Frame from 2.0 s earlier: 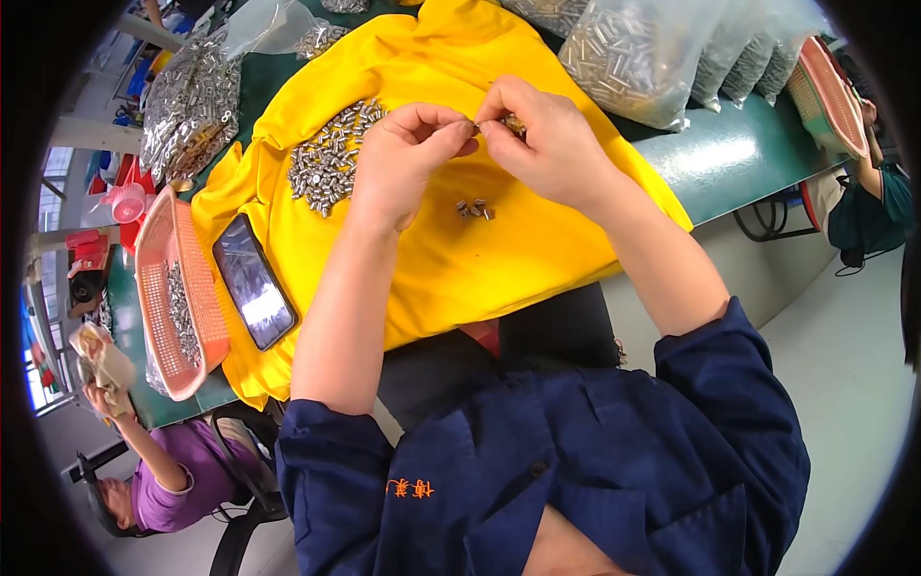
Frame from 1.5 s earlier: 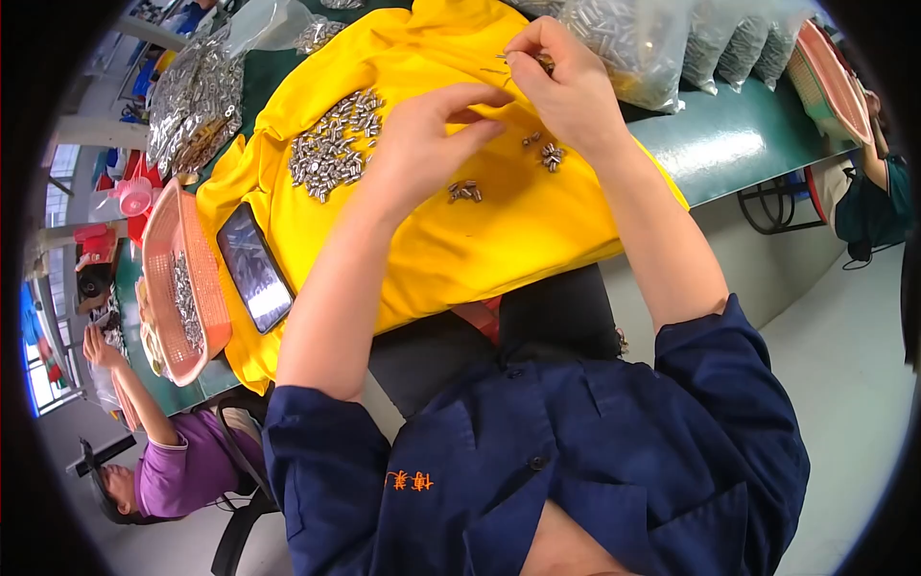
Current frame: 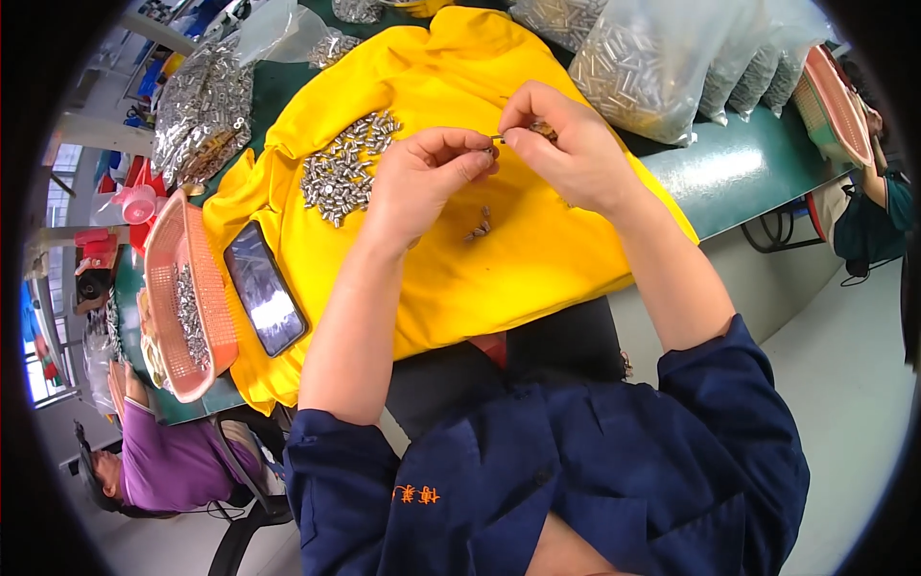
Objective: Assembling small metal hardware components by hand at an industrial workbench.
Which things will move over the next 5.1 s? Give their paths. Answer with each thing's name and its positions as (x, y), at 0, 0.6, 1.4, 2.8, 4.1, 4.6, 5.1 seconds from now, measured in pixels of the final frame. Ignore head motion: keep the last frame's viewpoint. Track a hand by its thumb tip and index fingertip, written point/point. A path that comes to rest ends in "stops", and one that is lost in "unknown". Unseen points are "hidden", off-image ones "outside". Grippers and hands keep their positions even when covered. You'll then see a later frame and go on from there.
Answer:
bunch of thin brass pins: (541, 130) (523, 143) (537, 131) (565, 93) (536, 131) (530, 134) (523, 141)
left hand: (480, 155)/(484, 143) (481, 148)/(483, 141) (461, 140)/(468, 128) (477, 208)/(488, 196) (463, 150)/(462, 139) (457, 139)/(470, 129) (476, 143)/(483, 133)
right hand: (516, 133)/(516, 124) (508, 148)/(512, 138) (508, 136)/(512, 126) (535, 88)/(537, 82) (512, 137)/(517, 129) (504, 140)/(505, 132) (502, 145)/(505, 137)

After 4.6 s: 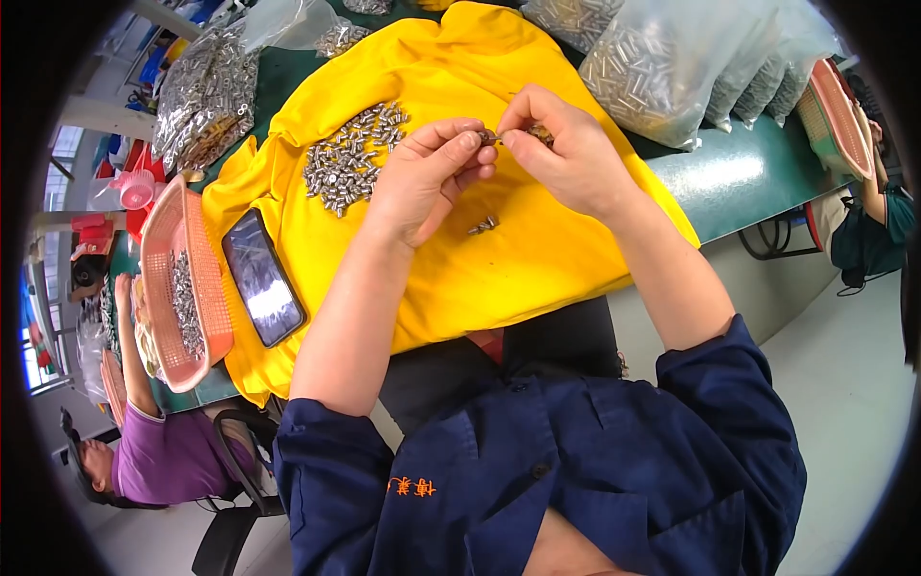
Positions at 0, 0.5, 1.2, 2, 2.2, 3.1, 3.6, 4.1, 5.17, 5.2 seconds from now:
bunch of thin brass pins: (538, 132) (531, 140) (583, 92) (561, 104) (554, 116) (527, 151) (540, 136) (540, 141) (564, 125) (557, 130)
small silver metal cap: hidden hidden hidden hidden (476, 148) (493, 153) (484, 143) (491, 148) (436, 139) (448, 136)
left hand: (464, 135)/(477, 125) (483, 139)/(490, 130) (475, 151)/(472, 141) (491, 202)/(488, 196) (472, 146)/(473, 147) (482, 151)/(485, 139) (473, 148)/(477, 135) (476, 149)/(479, 138) (441, 144)/(442, 132) (446, 145)/(446, 131)
right hand: (513, 138)/(513, 129) (510, 143)/(513, 135) (550, 89)/(551, 85) (538, 101)/(543, 94) (529, 115)/(533, 107) (510, 153)/(511, 146) (516, 136)/(519, 128) (514, 147)/(514, 140) (543, 119)/(543, 113) (532, 126)/(533, 119)

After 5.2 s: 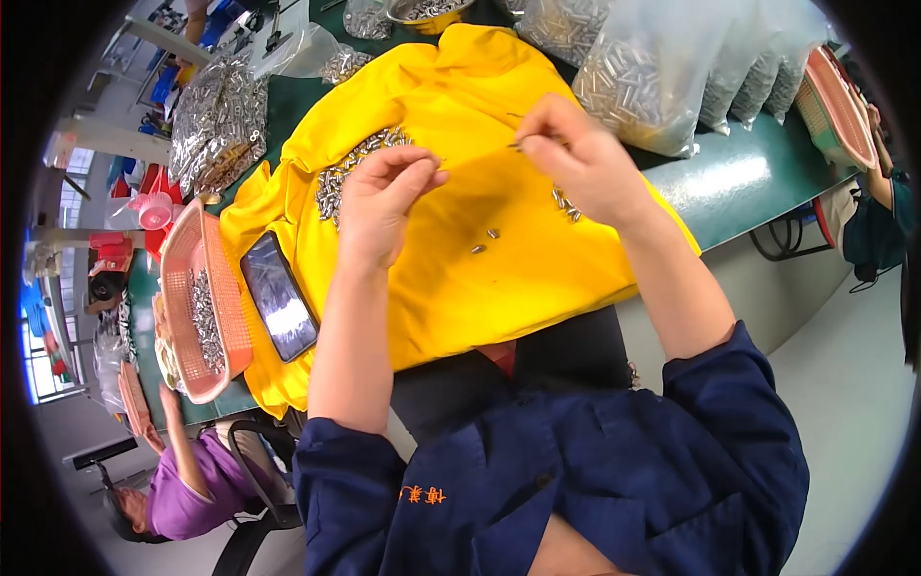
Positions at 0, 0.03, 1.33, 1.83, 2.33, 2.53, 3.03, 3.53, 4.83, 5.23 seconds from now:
bunch of thin brass pins: (555, 141) (550, 147) (521, 168) (522, 174) (533, 165) (530, 170) (535, 174) (559, 151) (541, 145) (529, 167)
small silver metal cap: (436, 161) (447, 158) (482, 173) (483, 177) (485, 178) (485, 179) hidden hidden hidden hidden
small silver metal cap: (494, 233) (494, 233) (494, 233) (494, 233) (494, 233) (494, 233) (494, 233) (494, 233) hidden (482, 180)
left hand: (441, 166)/(442, 154) (446, 166)/(445, 153) (479, 176)/(478, 166) (470, 179)/(474, 165) (472, 183)/(476, 167) (474, 182)/(478, 169) (490, 185)/(496, 168) (278, 49)/(281, 45) (481, 218)/(481, 210) (471, 183)/(476, 169)
right hand: (535, 137)/(535, 131) (525, 145)/(526, 138) (503, 173)/(504, 164) (506, 171)/(509, 165) (507, 172)/(510, 166) (508, 174)/(510, 167) (511, 177)/(513, 167) (535, 149)/(535, 142) (517, 147)/(522, 134) (507, 175)/(506, 167)

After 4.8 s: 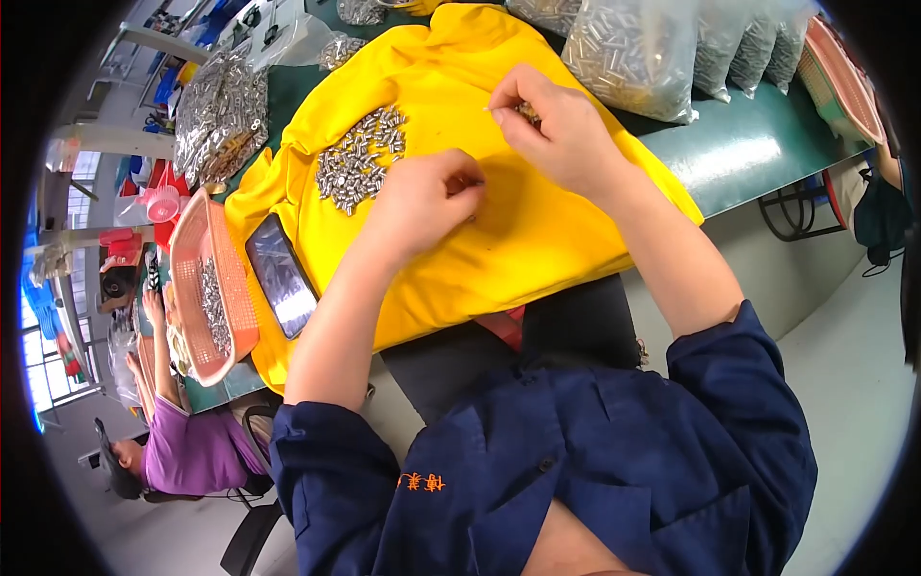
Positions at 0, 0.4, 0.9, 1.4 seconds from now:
bunch of thin brass pins: (528, 112) (517, 135) (499, 148) (518, 132)
left hand: (475, 189)/(476, 182) (462, 154)/(468, 141) (471, 159)/(474, 149) (451, 148)/(456, 136)
right hand: (503, 115)/(507, 102) (495, 144)/(495, 136) (489, 151)/(492, 145) (494, 139)/(494, 129)

